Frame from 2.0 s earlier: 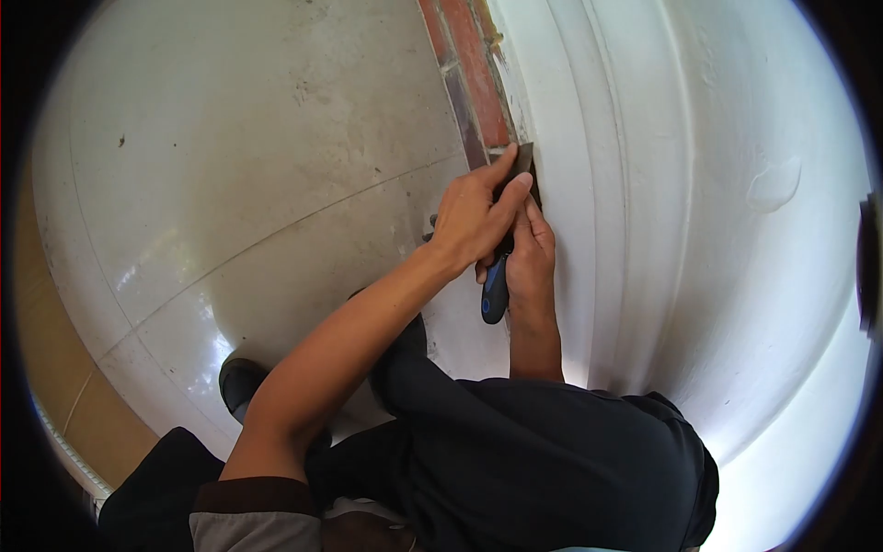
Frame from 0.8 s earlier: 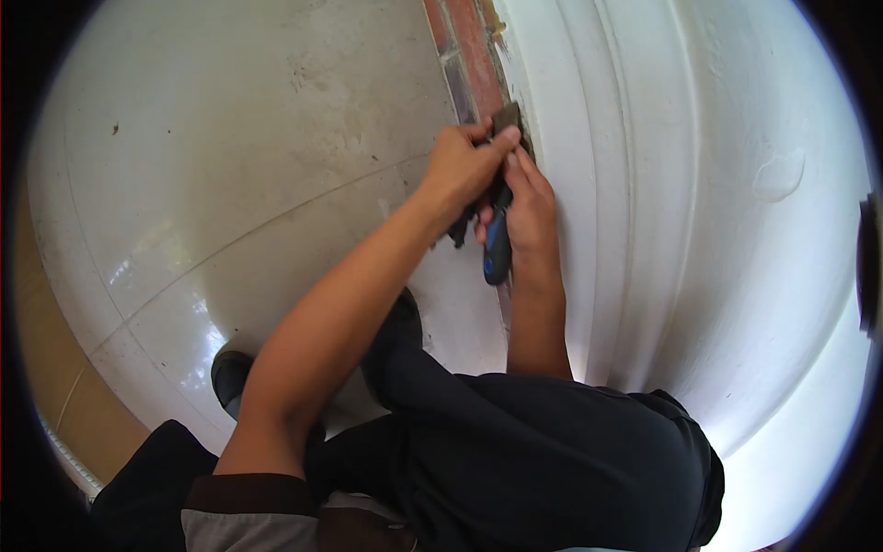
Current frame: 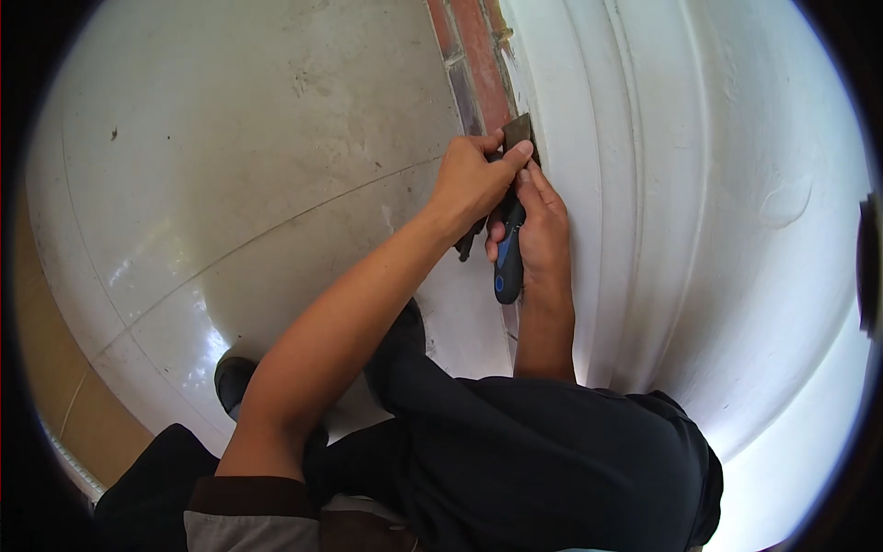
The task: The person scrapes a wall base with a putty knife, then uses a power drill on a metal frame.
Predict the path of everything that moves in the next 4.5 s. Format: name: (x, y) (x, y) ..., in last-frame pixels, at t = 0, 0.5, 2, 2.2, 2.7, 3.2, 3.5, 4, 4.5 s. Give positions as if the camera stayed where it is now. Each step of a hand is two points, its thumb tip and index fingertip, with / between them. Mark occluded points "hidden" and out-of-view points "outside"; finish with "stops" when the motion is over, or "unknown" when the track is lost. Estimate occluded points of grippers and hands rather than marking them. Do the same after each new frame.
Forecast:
putty knife with black and blue handle: (512, 211) (513, 212) (510, 203) (508, 201) (513, 210) (509, 201) (504, 202) (516, 221) (521, 232)
dark gray rag: (472, 235) (466, 234) (463, 226) (463, 221) (468, 232) (463, 224) (460, 226) (469, 251) (473, 258)
left hand: (521, 136)/(509, 145) (522, 143)/(513, 154) (521, 135)/(508, 152) (517, 129)/(504, 142) (523, 138)/(512, 150) (525, 135)/(510, 154) (519, 140)/(506, 158) (522, 151)/(506, 168) (525, 157)/(518, 182)
right hand: (523, 162)/(500, 148) (522, 164)/(497, 150) (522, 155)/(494, 147) (519, 151)/(493, 142) (527, 163)/(497, 156) (522, 154)/(494, 145) (521, 161)/(492, 160) (525, 180)/(501, 160) (527, 189)/(511, 160)

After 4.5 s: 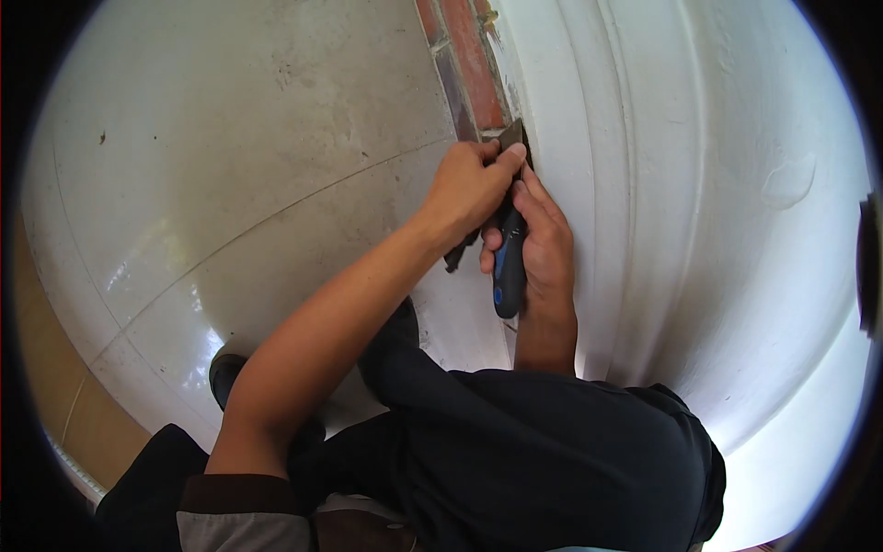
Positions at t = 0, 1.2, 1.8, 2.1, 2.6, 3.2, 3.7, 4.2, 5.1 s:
putty knife with black and blue handle: (512, 221) (511, 227) (499, 176) (496, 171) (489, 153) (494, 151) (485, 135) (483, 119) (486, 122)
dark gray rag: (462, 248) (461, 254) (448, 202) (444, 198) (442, 187) (449, 186) (438, 169) (435, 152) (436, 155)
left hand: (515, 143)/(508, 169) (515, 152)/(502, 170) (507, 104)/(498, 132) (506, 98)/(499, 130) (501, 80)/(496, 116) (501, 76)/(493, 108) (497, 62)/(488, 93) stops
right hand: (516, 177)/(500, 147) (519, 187)/(501, 161) (510, 137)/(489, 116) (505, 133)/(486, 113) (498, 107)/(475, 93) (503, 109)/(477, 88) (496, 88)/(472, 73) (493, 69)/(468, 59) (497, 78)/(470, 64)

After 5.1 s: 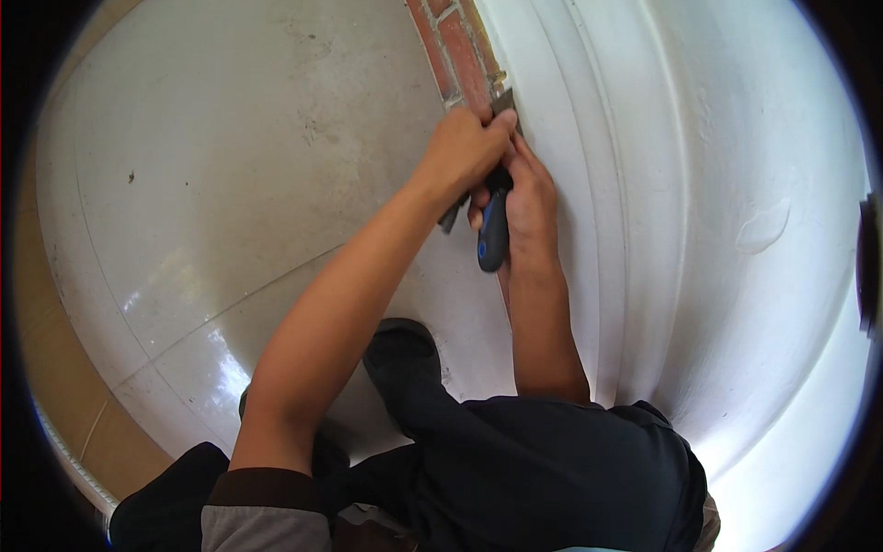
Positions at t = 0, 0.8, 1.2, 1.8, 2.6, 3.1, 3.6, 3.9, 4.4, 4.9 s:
putty knife with black and blue handle: (498, 181) (496, 172) (511, 259) (531, 297) (530, 296) (541, 300) (512, 297) (535, 299) (524, 301) (488, 269)
dark gray rag: (453, 211) (450, 204) (473, 192) (506, 176) (507, 153) (516, 233) (470, 136) (502, 225) (483, 273) (314, 43)
left hand: (505, 116)/(495, 145) (508, 107)/(497, 135) (518, 187)/(507, 189) (511, 185)/(517, 173) (515, 157)/(515, 146) (516, 241)/(523, 228) (484, 139)/(474, 119) (504, 222)/(503, 211) (500, 249)/(503, 232) outside
right hand: (507, 141)/(482, 126) (509, 131)/(480, 121) (521, 232)/(511, 202) (538, 290)/(518, 282) (536, 292)/(518, 289) (548, 297)/(530, 290) (521, 288)/(504, 291) (543, 295)/(523, 290) (532, 303)/(508, 300) (483, 279)/(483, 280)

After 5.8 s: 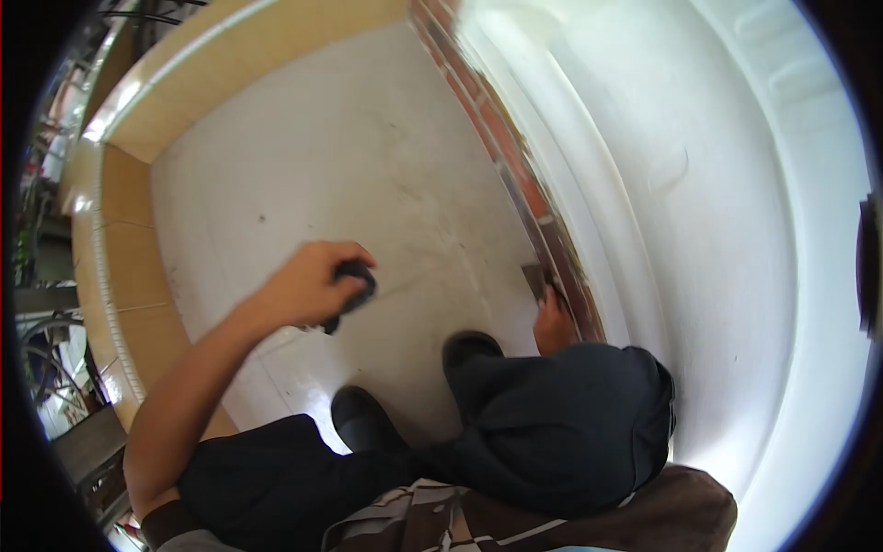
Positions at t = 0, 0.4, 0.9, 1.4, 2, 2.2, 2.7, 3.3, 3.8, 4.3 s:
dark gray rag: (350, 287) (344, 304) (341, 305) (342, 303) (328, 262) (311, 230) (173, 382) hidden hidden hidden
left hand: (357, 285)/(364, 272) (364, 293)/(371, 277) (368, 288)/(378, 275) (370, 284)/(382, 272) (346, 236)/(355, 222) (322, 206)/(331, 193) (158, 342)/(173, 308) unknown
right hand: (540, 304)/(549, 285) (539, 306)/(550, 285) (525, 285)/(535, 261) (531, 280)/(541, 256) (556, 263)/(510, 245) (474, 376)/(455, 265) (496, 476)/(510, 386) unknown

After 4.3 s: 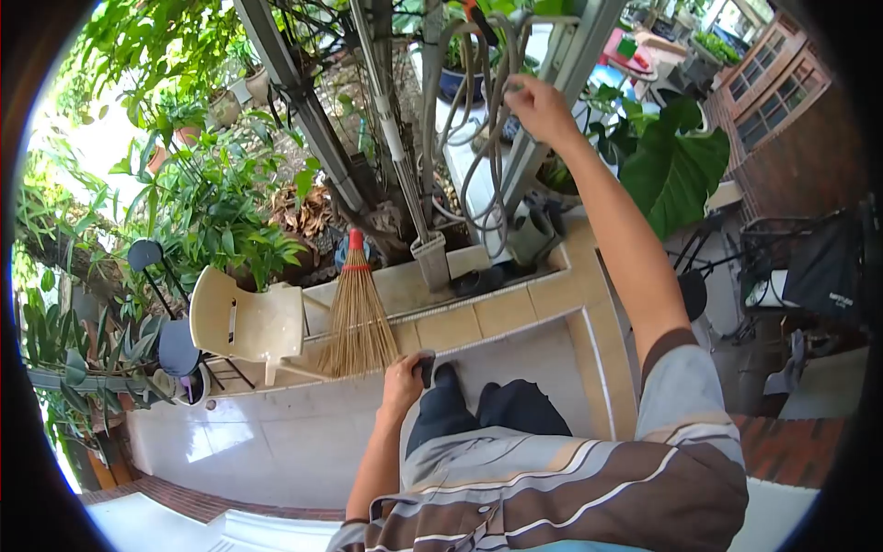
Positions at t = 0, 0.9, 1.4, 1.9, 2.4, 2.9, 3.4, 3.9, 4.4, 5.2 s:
dark gray rag: (425, 368) (468, 375) (470, 294) (465, 163) (469, 158) (469, 158) (469, 154) (439, 166) (466, 162) (470, 148)
orange garden hose spray nozzle: (481, 23) outside outside (513, 130) (492, 133) (491, 130) (500, 134) stops
left hand: (419, 369)/(426, 357) (460, 374)/(458, 372) (460, 292)/(454, 286) (452, 157)/(456, 149) (456, 151)/(452, 149) (463, 141)/(459, 142) (462, 139)/(459, 138) (458, 139)/(461, 121) (451, 147)/(444, 133) (458, 147)/(458, 135)
right hand: (505, 99)/(512, 82) outside outside (536, 119)/(523, 122) (523, 117)/(512, 120) (518, 117)/(508, 117) (527, 129)/(521, 124) (527, 131)/(522, 126) (521, 127)/(523, 123) (530, 126)/(524, 124)

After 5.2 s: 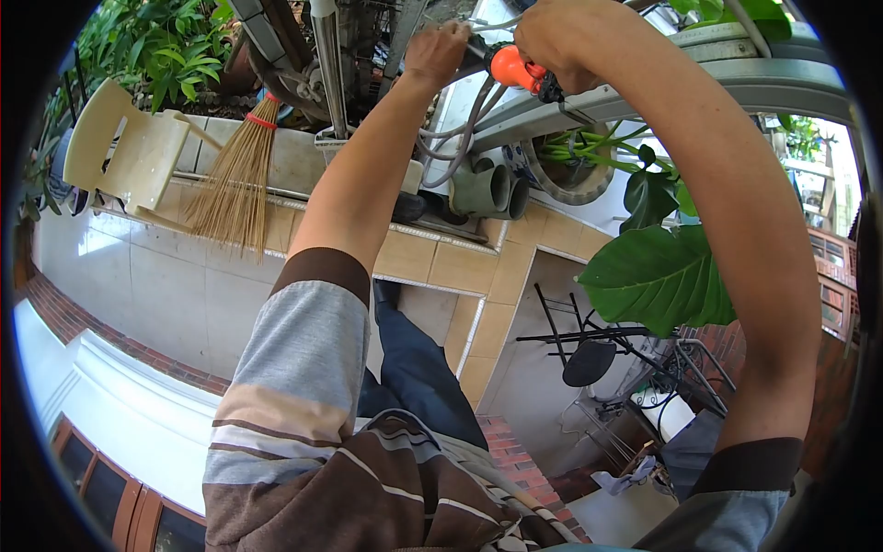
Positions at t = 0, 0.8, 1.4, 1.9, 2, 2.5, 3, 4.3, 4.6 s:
dark gray rag: (468, 55) (465, 55) (462, 31) (463, 54) (462, 55) (462, 51) stops
left hand: (451, 43)/(464, 28) (460, 29)/(451, 26) (469, 41)/(461, 28) (464, 34)/(460, 36) (460, 32)/(458, 35) (444, 13)/(456, 37) (477, 32)/(468, 32) (461, 22)/(466, 27) (461, 24)/(457, 25)
right hand: (580, 94)/(571, 83) (582, 94)/(568, 77) (595, 67)/(561, 62) (579, 94)/(566, 78) (579, 92)/(567, 78) (578, 86)/(565, 76) (582, 90)/(576, 77) (581, 79)/(568, 70) (577, 83)/(568, 75)

